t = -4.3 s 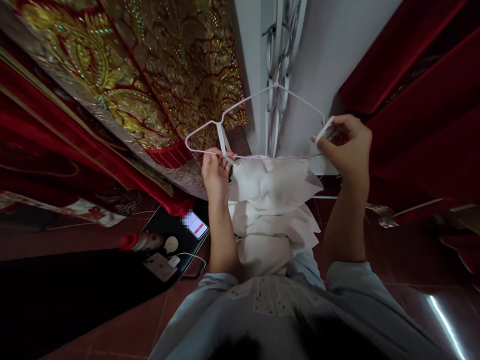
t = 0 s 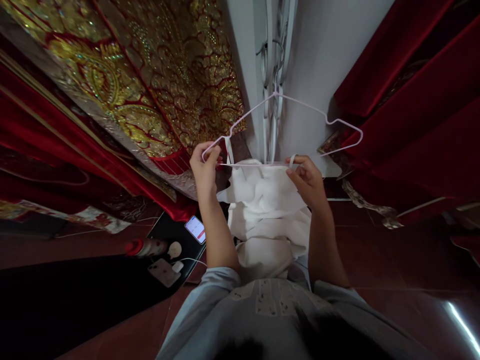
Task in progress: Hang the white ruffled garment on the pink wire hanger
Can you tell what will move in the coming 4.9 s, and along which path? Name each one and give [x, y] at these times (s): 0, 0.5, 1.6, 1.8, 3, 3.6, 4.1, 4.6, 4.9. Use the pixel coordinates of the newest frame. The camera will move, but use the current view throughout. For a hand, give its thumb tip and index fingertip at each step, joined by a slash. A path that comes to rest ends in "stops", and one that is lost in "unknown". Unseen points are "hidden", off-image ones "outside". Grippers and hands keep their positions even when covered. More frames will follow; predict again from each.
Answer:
pink wire hanger: [278, 134] [278, 132] [278, 132] [276, 132] [277, 133] [273, 133] [269, 133] stops
left hand: [221, 145]/[215, 148] [242, 161]/[233, 158] [227, 160]/[233, 166] [221, 160]/[228, 165] [224, 159]/[230, 167] [233, 164]/[235, 167] [168, 151]/[175, 143] [218, 156]/[224, 165] [220, 156]/[226, 166]
right hand: [286, 170]/[286, 166] [287, 167]/[290, 149] [300, 163]/[299, 147] [353, 145]/[359, 137] [306, 161]/[317, 147] [278, 173]/[277, 162] [277, 174]/[273, 165] [317, 152]/[318, 143] [309, 144]/[310, 140]

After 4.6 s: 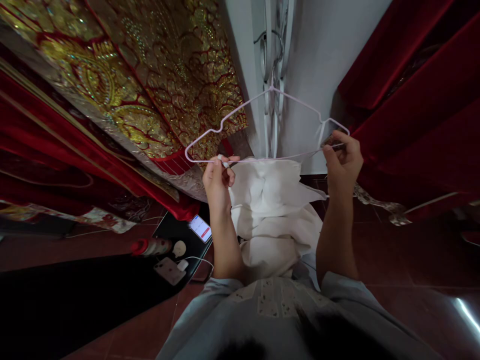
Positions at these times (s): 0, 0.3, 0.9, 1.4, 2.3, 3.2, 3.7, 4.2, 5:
pink wire hanger: [269, 129] [269, 128] [270, 128] [274, 129] [283, 129] [274, 127] [274, 128] [278, 129] [272, 128]
left hand: [218, 154]/[224, 164] [220, 155]/[226, 165] [221, 156]/[228, 165] [224, 158]/[231, 165] [235, 148]/[228, 149] [214, 151]/[231, 163] [221, 155]/[235, 164] [235, 163]/[240, 168] [211, 158]/[225, 167]
right hand: [320, 148]/[321, 138] [312, 140]/[312, 136] [313, 135]/[322, 137] [340, 152]/[341, 141] [295, 170]/[307, 145] [355, 141]/[360, 132] [346, 141]/[337, 141] [275, 176]/[281, 161] [309, 155]/[315, 143]

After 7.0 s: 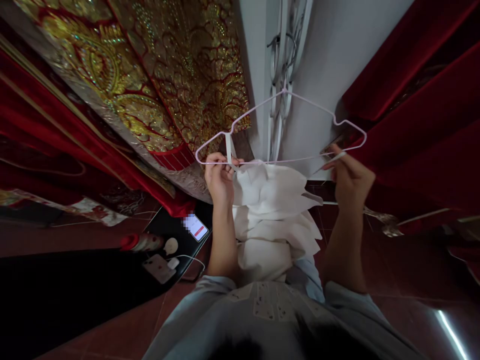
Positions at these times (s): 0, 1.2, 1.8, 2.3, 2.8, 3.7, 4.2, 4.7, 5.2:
left hand: [224, 157]/[221, 163] [227, 164]/[231, 167] [221, 160]/[224, 156] [227, 157]/[234, 165] [231, 159]/[235, 167] [197, 163]/[195, 157] [225, 138]/[220, 138] [232, 152]/[224, 153] [228, 151]/[215, 152]
right hand: [332, 160]/[326, 153] [277, 178]/[278, 166] [280, 181]/[280, 165] [317, 155]/[315, 155] [355, 150]/[369, 138] [308, 171]/[294, 165] [286, 178]/[291, 169] [288, 181]/[291, 165] [342, 142]/[350, 137]

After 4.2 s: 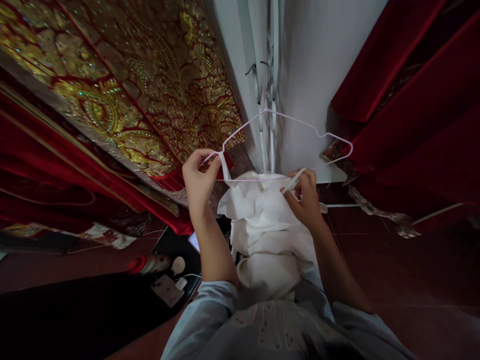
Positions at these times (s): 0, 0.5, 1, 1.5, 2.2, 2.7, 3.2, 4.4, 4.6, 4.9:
white ruffled garment: [267, 231] [272, 231] [271, 230] [273, 232] [265, 233] [261, 231] [265, 232] [273, 229] [278, 230] [277, 232]
left hand: [219, 157]/[213, 159] [226, 170]/[219, 171] [222, 170]/[211, 172] [226, 173]/[215, 176] [232, 186]/[233, 189] [191, 167]/[190, 158] [213, 175]/[225, 183] [209, 174]/[219, 182] [213, 173]/[222, 183] [217, 174]/[225, 182]
right hand: [283, 189]/[286, 180] [284, 192]/[285, 176] [333, 148]/[341, 142] [309, 157]/[315, 144] [270, 185]/[267, 174] [270, 189]/[268, 179] [286, 186]/[287, 173] [346, 148]/[354, 125] [361, 162]/[369, 149] [291, 185]/[287, 177]

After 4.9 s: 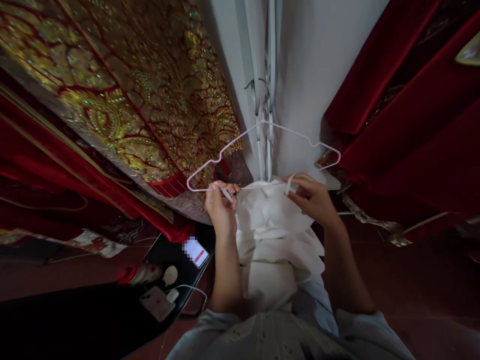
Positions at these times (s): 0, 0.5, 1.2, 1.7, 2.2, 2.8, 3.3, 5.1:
white ruffled garment: [273, 240] [265, 241] [259, 242] [265, 242] [269, 238] [263, 239] [257, 241] [259, 239]
left hand: [216, 181]/[222, 189] [187, 195]/[193, 190] [197, 155]/[205, 169] [214, 184]/[223, 189] [215, 182]/[223, 190] [225, 188]/[231, 190] [193, 176]/[206, 167] [216, 187]/[231, 192]
right hand: [287, 193]/[283, 185] [281, 195]/[282, 188] [279, 200]/[281, 190] [307, 186]/[315, 174] [303, 158]/[315, 149] [269, 201]/[271, 189] [265, 200]/[267, 186] [302, 175]/[308, 170]

